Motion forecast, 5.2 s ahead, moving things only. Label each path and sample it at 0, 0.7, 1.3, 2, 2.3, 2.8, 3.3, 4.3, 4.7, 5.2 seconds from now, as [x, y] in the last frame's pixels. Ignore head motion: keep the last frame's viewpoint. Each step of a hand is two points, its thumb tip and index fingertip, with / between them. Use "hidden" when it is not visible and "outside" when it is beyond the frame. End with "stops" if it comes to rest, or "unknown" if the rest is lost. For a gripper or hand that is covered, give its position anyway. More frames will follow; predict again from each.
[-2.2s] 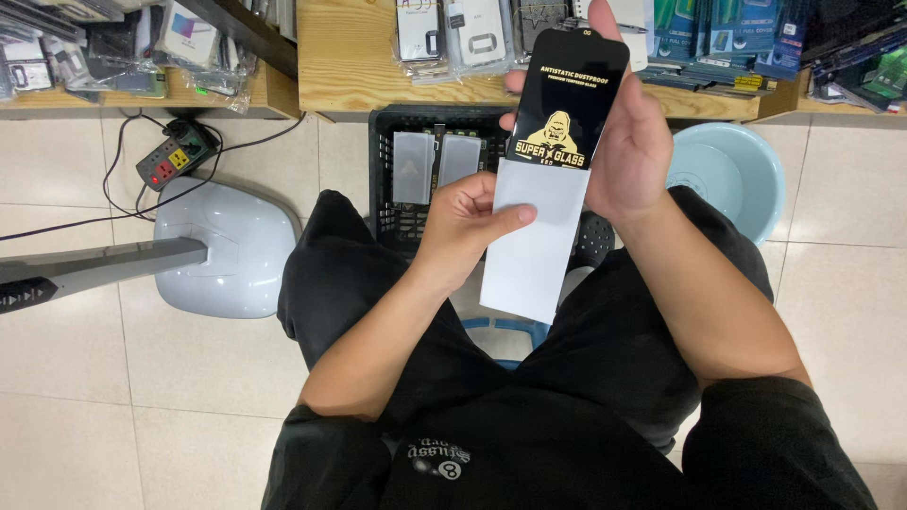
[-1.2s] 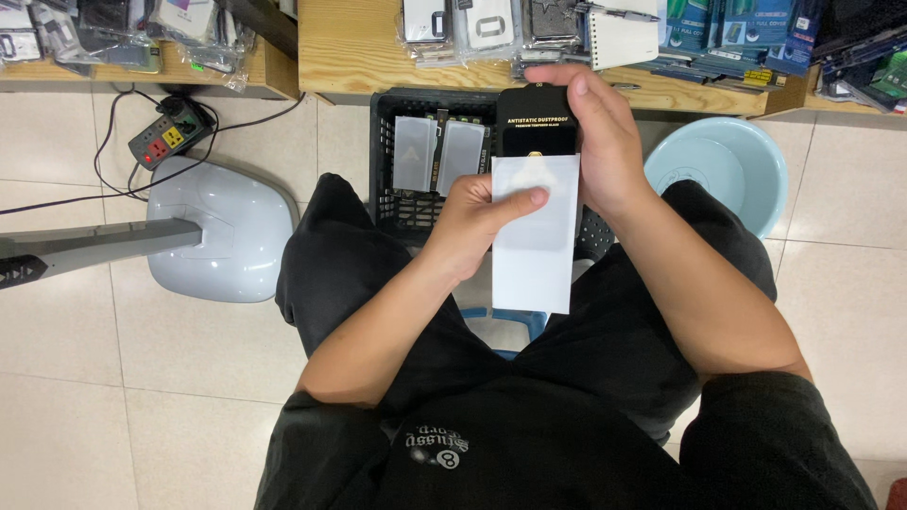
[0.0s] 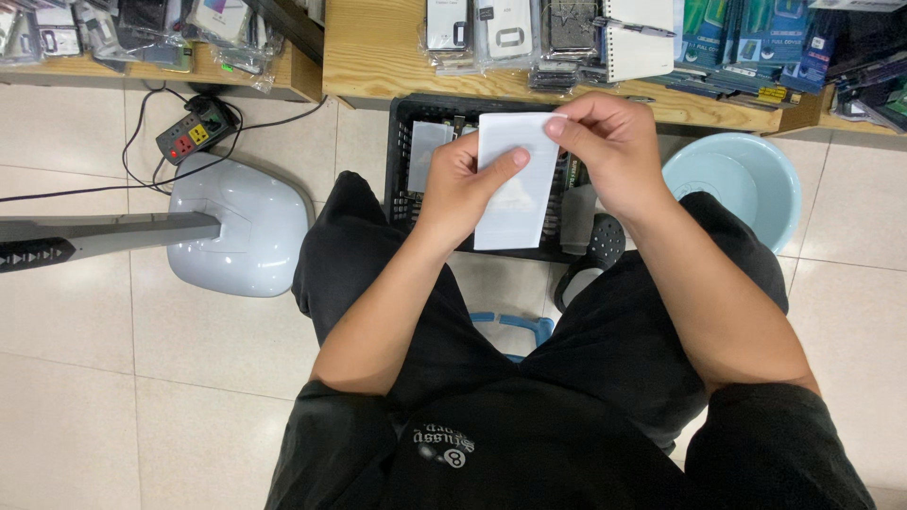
white paper sleeve: [514, 184] [421, 160] [435, 148] [427, 157] stops
black Super Glass screen protector: hidden hidden hidden hidden hidden hidden hidden [537, 85] [541, 106] [553, 176]
white paper sleeve: [477, 154] [477, 154] [477, 154] [483, 149] [470, 151] [472, 157] [692, 101] [576, 88] [572, 113] [624, 197]
left hand: [524, 154]/[525, 145] [407, 133]/[402, 131] [417, 154]/[410, 119] [490, 188]/[457, 162] [471, 180]/[438, 164] [451, 167]/[441, 163] [561, 102]/[533, 115] [502, 117]/[494, 92] [507, 142]/[502, 140] [529, 160]/[603, 188]
right hand: [549, 124]/[552, 127] [629, 41]/[599, 50] [615, 57]/[583, 73] [602, 66]/[568, 88] [617, 65]/[580, 85] [628, 72]/[596, 91] [559, 117]/[576, 42] [531, 99]/[531, 97] [596, 60]/[596, 61] [590, 81]/[588, 87]

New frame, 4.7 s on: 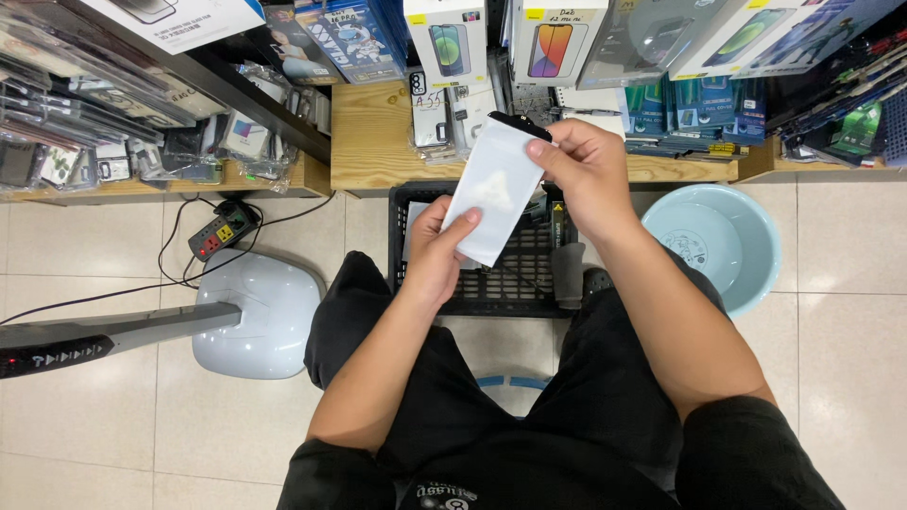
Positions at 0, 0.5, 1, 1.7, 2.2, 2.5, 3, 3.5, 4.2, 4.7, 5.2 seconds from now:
black Super Glass screen protector: [497, 183] [509, 238] [525, 227] [574, 165] [531, 213] [501, 238] [496, 243] [502, 242] [501, 246] [509, 247] [491, 250]
white paper sleeve: [493, 191] [552, 252] [592, 249] [622, 253] [566, 268] [494, 255] [452, 244] [469, 231] [473, 236] [488, 236] [447, 232]
left hand: [475, 214]/[471, 212] [485, 227]/[557, 244] [498, 234]/[562, 244] [511, 236]/[573, 246] [492, 209]/[558, 206] [461, 201]/[527, 200] [453, 203]/[516, 198] [469, 214]/[528, 212] [466, 224]/[533, 233] [478, 233]/[536, 221] [454, 231]/[517, 222]
right hand: [532, 145]/[533, 146] [526, 162]/[526, 166] [542, 154]/[544, 161] [615, 112]/[617, 118] [549, 151]/[547, 156] [512, 175]/[508, 180] [503, 181]/[499, 185] [515, 180]/[514, 165] [523, 181]/[517, 180] [530, 180]/[526, 174] [512, 253]/[477, 190]

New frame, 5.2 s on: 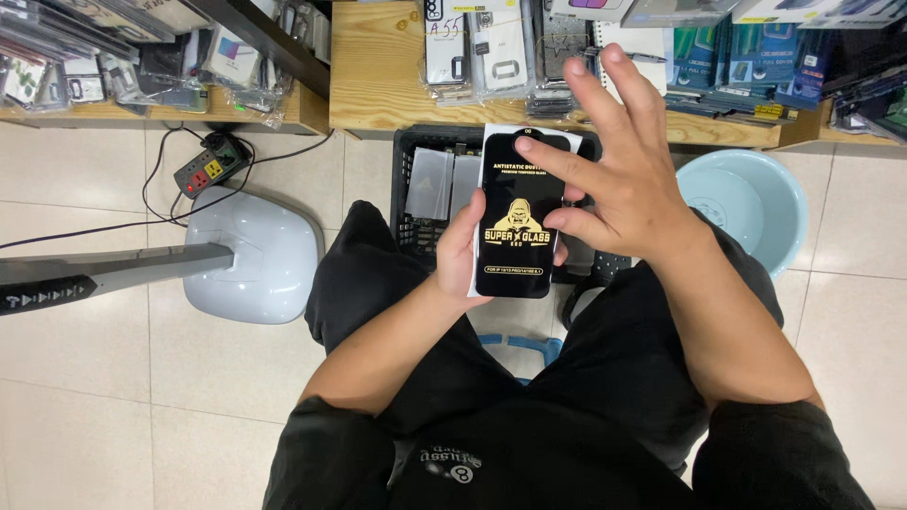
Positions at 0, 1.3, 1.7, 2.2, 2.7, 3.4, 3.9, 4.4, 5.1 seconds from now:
black Super Glass screen protector: [520, 214] [533, 219] [528, 216] [532, 216] [545, 248] [519, 207] [496, 197] [483, 193] [521, 219]
white paper sleeve: [517, 211] [534, 216] [528, 214] [527, 213] [540, 247] [517, 204] [495, 195] [483, 191] [520, 213]
left hand: [480, 189]/[553, 183] [495, 193]/[561, 175] [495, 198]/[545, 189] [496, 196]/[559, 179] [510, 228]/[568, 222] [475, 183]/[549, 183] [453, 170]/[524, 166] [435, 165]/[521, 149] [480, 188]/[560, 183]
right hand: [552, 222]/[516, 142] [539, 223]/[538, 141] [537, 214]/[534, 139] [535, 260]/[505, 181] [555, 287]/[520, 198] [563, 235]/[530, 154] [534, 287]/[496, 203] [524, 339]/[480, 264] [527, 278]/[501, 179]

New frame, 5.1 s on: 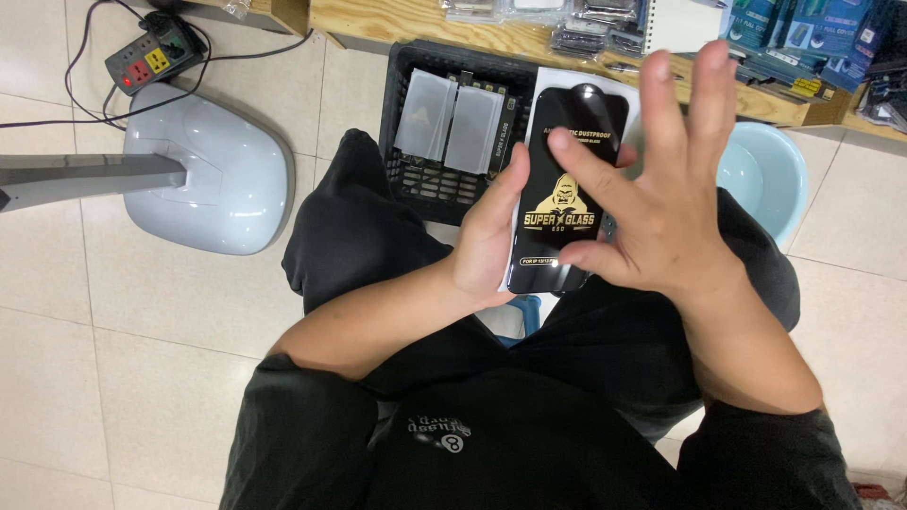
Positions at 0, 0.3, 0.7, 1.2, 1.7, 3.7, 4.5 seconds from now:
black Super Glass screen protector: [564, 190] [555, 186] [537, 171] [508, 155] [521, 165] [581, 239] [580, 231]
white paper sleeve: [564, 181] [555, 177] [537, 164] [506, 147] [520, 157] [580, 230] [579, 224]
left hand: [522, 145]/[618, 150] [514, 138]/[605, 138] [485, 125]/[594, 129] [446, 104]/[573, 103] [447, 129]/[581, 112] [529, 228]/[594, 161] [529, 204]/[599, 182]
right hand: [567, 264]/[554, 137] [545, 313]/[517, 201] [530, 352]/[488, 259] [566, 350]/[532, 285] [554, 348]/[516, 292] [902, 150]/[804, 163] [555, 282]/[596, 170]

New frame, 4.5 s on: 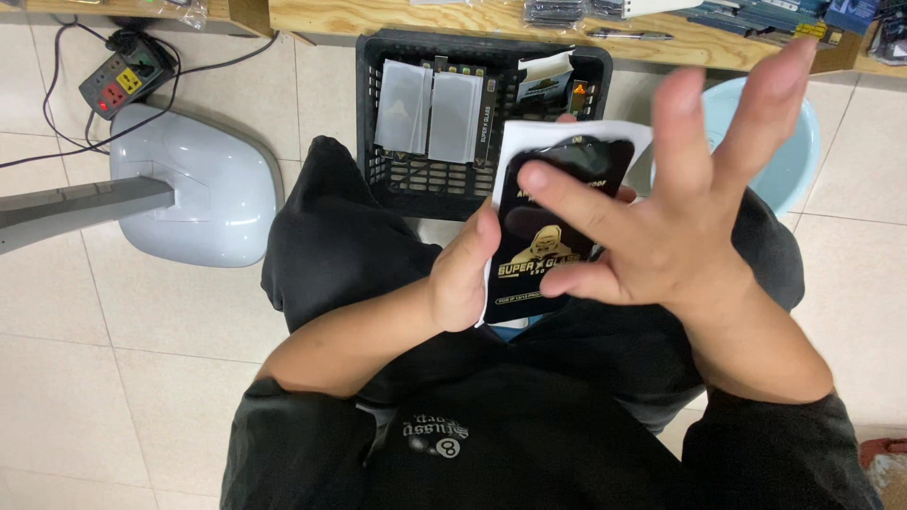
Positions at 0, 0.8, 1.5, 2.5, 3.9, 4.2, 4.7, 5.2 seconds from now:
black Super Glass screen protector: [550, 235] [485, 164] [504, 199] [529, 216] [539, 186] [511, 180] [495, 143] [534, 180]
white paper sleeve: [548, 228] [483, 156] [503, 191] [529, 207] [537, 175] [512, 168] [495, 133] [529, 172]
left hand: [493, 212]/[567, 179] [410, 123]/[546, 114] [432, 185]/[553, 145] [460, 185]/[573, 187] [486, 139]/[572, 121] [466, 127]/[548, 112] [443, 98]/[526, 83] [479, 132]/[585, 146]
right hand: [529, 291]/[554, 174] [494, 363]/[448, 269] [615, 235]/[594, 165] [618, 188]/[604, 160] [608, 125]/[592, 125] [575, 133]/[561, 144] [557, 106]/[543, 115] [593, 142]/[590, 167]

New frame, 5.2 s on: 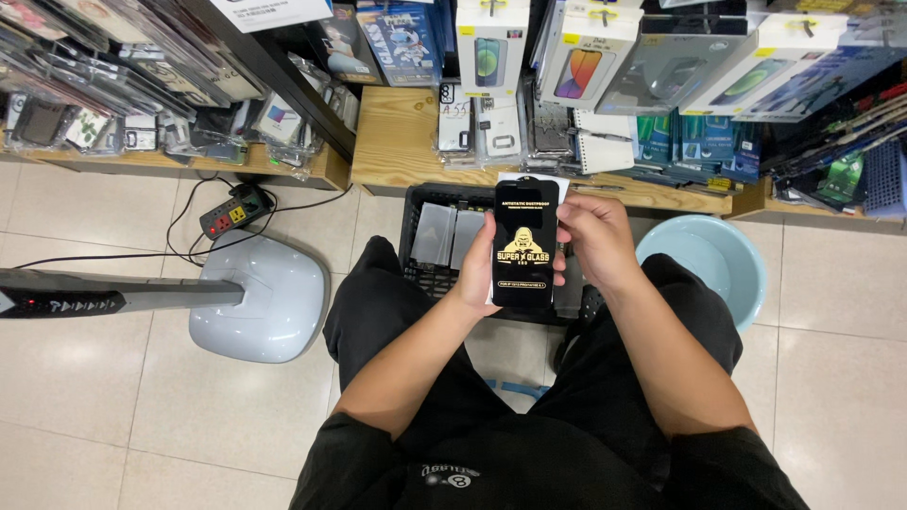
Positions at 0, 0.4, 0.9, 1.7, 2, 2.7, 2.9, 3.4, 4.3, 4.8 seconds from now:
black Super Glass screen protector: [524, 241] [536, 251] [534, 247] [559, 223] [594, 223] [571, 212] [544, 229] [539, 251] [528, 251] [529, 250]
white paper sleeve: [522, 238] [524, 246] [530, 243] [518, 239] [526, 243] [531, 267] [557, 263] [523, 256] [523, 246] [524, 245]
left hand: [491, 213]/[555, 223] [518, 236]/[553, 216] [513, 231]/[548, 237] [525, 211]/[535, 218] [519, 217]/[535, 226] [539, 247]/[539, 245] [518, 235]/[539, 231] [509, 214]/[549, 218] [499, 218]/[556, 221] [494, 215]/[554, 223]
right hand: [556, 216]/[557, 230] [557, 215]/[563, 235] [552, 215]/[560, 217] [583, 185]/[592, 181] [624, 166]/[608, 163] [622, 148]/[601, 144] [568, 176]/[569, 165] [550, 198]/[547, 180] [526, 275]/[504, 213] [551, 242]/[540, 178]

